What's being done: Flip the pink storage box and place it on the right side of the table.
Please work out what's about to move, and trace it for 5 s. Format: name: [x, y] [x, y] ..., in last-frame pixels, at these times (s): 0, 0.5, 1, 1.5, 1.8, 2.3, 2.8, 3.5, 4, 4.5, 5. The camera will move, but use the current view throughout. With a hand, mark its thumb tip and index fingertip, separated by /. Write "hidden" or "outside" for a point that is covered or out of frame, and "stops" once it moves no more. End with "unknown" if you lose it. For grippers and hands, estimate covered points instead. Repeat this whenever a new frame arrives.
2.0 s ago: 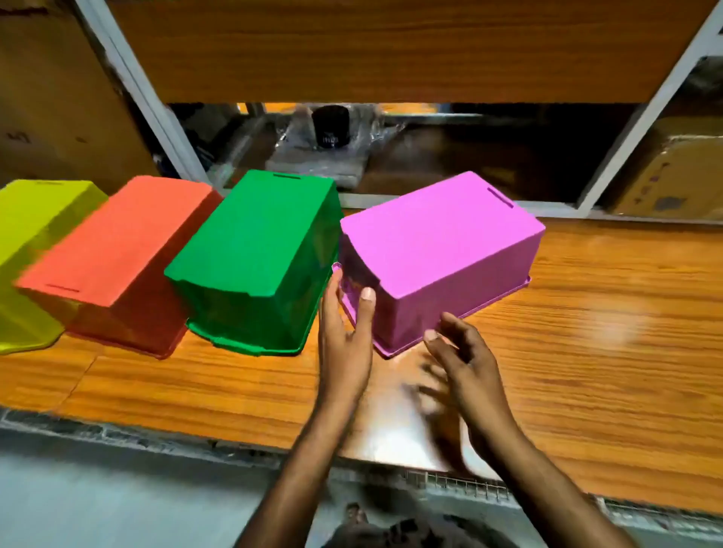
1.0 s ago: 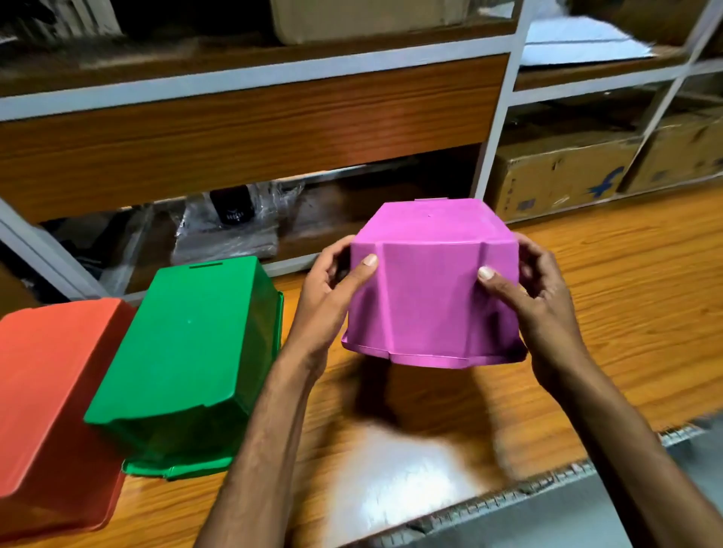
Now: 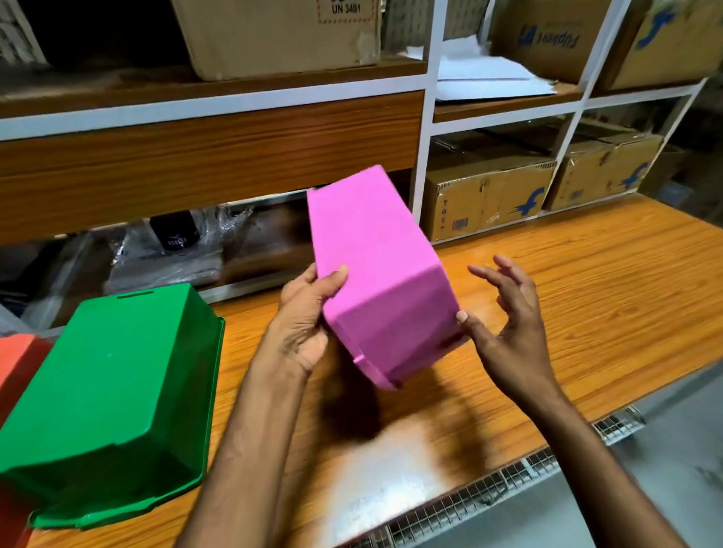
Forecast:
pink storage box: [386, 277] [422, 243] [410, 296] [451, 282] [555, 276] [704, 353] outside [649, 253] [613, 210] [598, 221] [588, 226]
left hand: [350, 277]/[345, 259] [440, 320]/[432, 278] [361, 315]/[342, 295] [464, 280]/[465, 229] [616, 288]/[624, 211] outside outside outside [715, 195]/[711, 185] [700, 202]/[691, 193] [699, 204]/[681, 197]
right hand: [460, 316]/[469, 269] [431, 244]/[453, 219] [479, 279]/[484, 247] [515, 353]/[517, 323] [620, 368]/[618, 337] outside outside outside outside outside outside

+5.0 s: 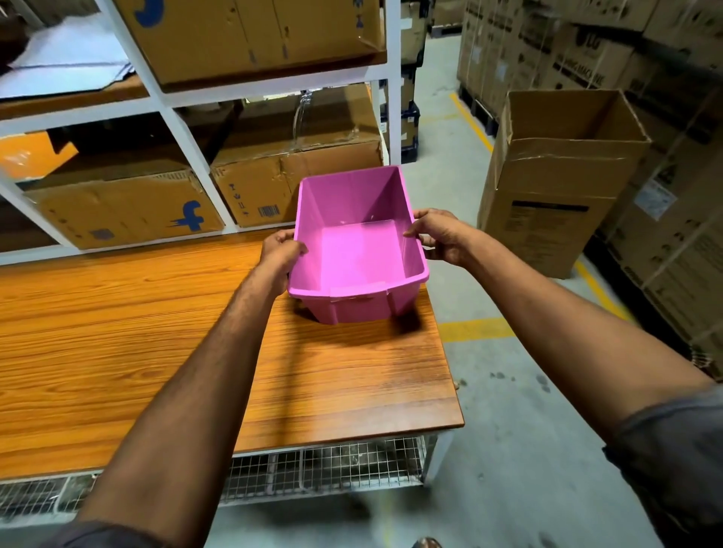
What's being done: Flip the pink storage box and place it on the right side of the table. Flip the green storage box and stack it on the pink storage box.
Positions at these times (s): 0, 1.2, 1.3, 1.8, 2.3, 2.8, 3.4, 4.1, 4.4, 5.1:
pink storage box: [357, 245] [381, 237] stops
left hand: [303, 254]/[306, 238] [251, 481]/[217, 429] [196, 544]/[163, 486] outside outside outside outside outside outside outside
right hand: [409, 240]/[399, 222] [330, 446]/[323, 410] [263, 517]/[253, 465] outside outside outside outside outside outside outside

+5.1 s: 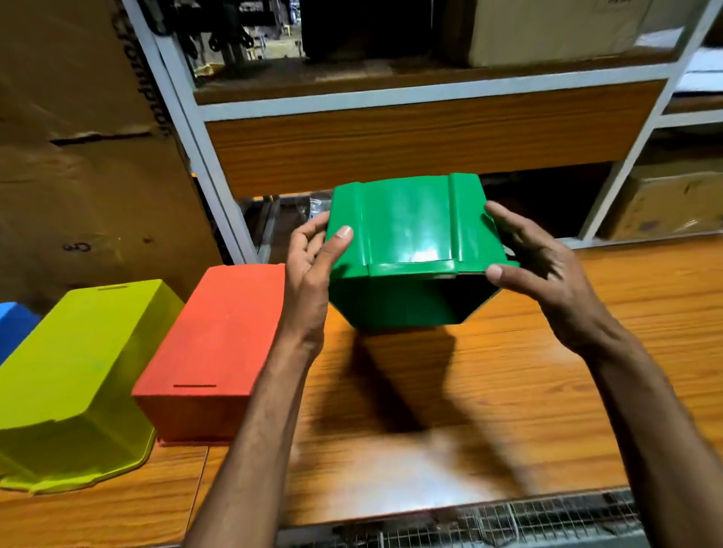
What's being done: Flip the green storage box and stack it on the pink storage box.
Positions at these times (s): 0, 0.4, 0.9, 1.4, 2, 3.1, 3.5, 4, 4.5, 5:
green storage box: [415, 251] [445, 312] [448, 289] [422, 305] [446, 311] [618, 364] outside outside outside outside
left hand: [345, 234]/[332, 219] [401, 270]/[365, 226] [381, 298]/[384, 268] [362, 300]/[353, 277] [395, 315]/[394, 279] [580, 360]/[566, 310] outside outside outside outside
right hand: [485, 280]/[486, 212] [542, 253]/[543, 232] [509, 273]/[532, 245] [500, 329]/[515, 257] [535, 279]/[528, 253] outside outside unknown

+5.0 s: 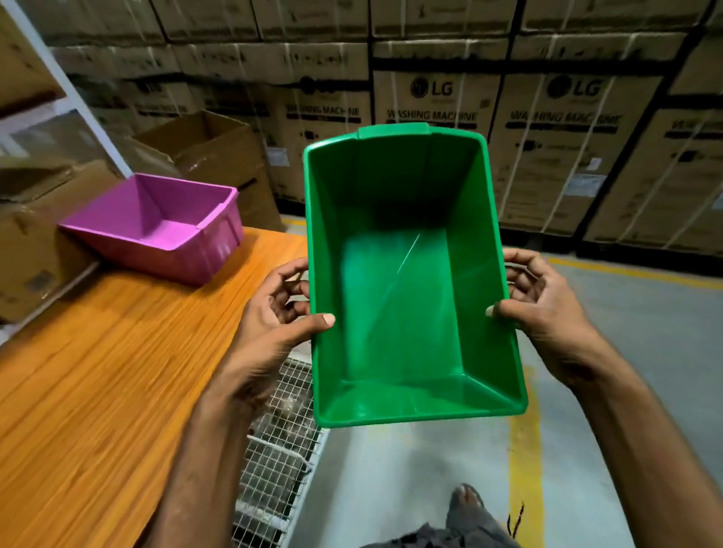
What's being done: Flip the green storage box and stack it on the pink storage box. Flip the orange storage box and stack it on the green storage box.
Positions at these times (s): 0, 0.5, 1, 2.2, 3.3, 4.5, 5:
green storage box: [410, 277] [369, 169] [235, 123] [156, 181] [163, 194] [170, 191] [170, 191]
left hand: [332, 318]/[315, 261] [296, 157]/[285, 155] [152, 112]/[135, 108] [107, 205]/[97, 194] [125, 216]/[115, 214] [257, 239]/[233, 234] [317, 375]/[273, 380]
right hand: [487, 310]/[486, 259] [410, 122]/[383, 121] [264, 78]/[244, 79] [185, 154]/[175, 143] [193, 170]/[188, 170] [274, 210]/[261, 203] [322, 343]/[280, 337]

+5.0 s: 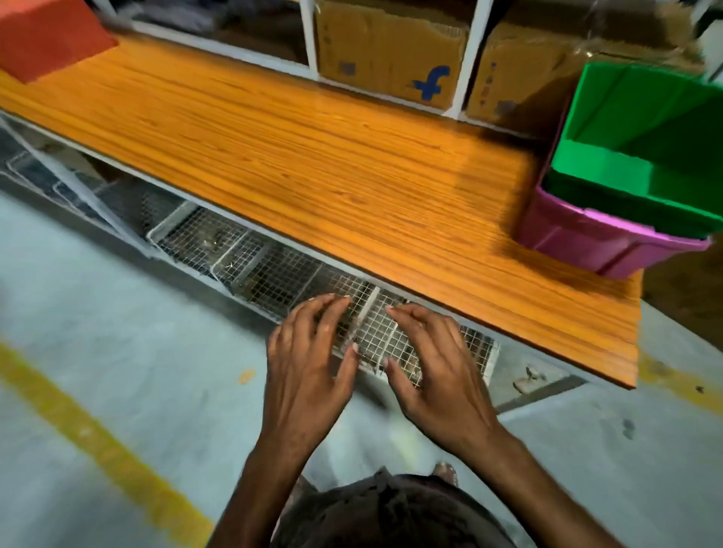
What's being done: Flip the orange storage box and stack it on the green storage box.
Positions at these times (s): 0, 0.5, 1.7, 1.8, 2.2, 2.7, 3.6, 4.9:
orange storage box: [47, 34] [47, 34] [47, 34] [47, 34] [47, 34] [47, 34] [42, 3] outside
left hand: [340, 351]/[332, 302] [94, 350]/[76, 310] outside outside outside outside outside outside
right hand: [377, 361]/[382, 307] [118, 341]/[113, 286] outside outside outside outside outside outside

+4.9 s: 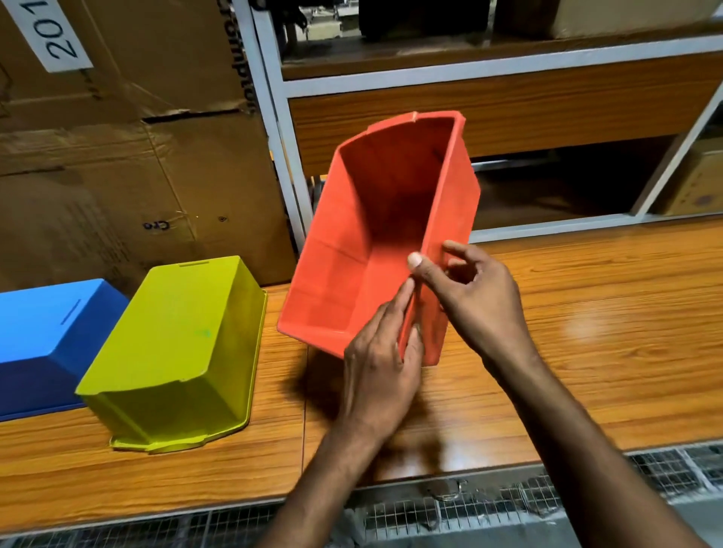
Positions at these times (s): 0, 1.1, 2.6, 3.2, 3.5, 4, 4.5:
orange storage box: [384, 237] [418, 260] outside outside outside outside outside
left hand: [413, 329]/[404, 279] [347, 306]/[334, 277] outside outside outside outside outside
right hand: [418, 250]/[435, 243] [483, 313]/[494, 285] outside outside outside outside outside

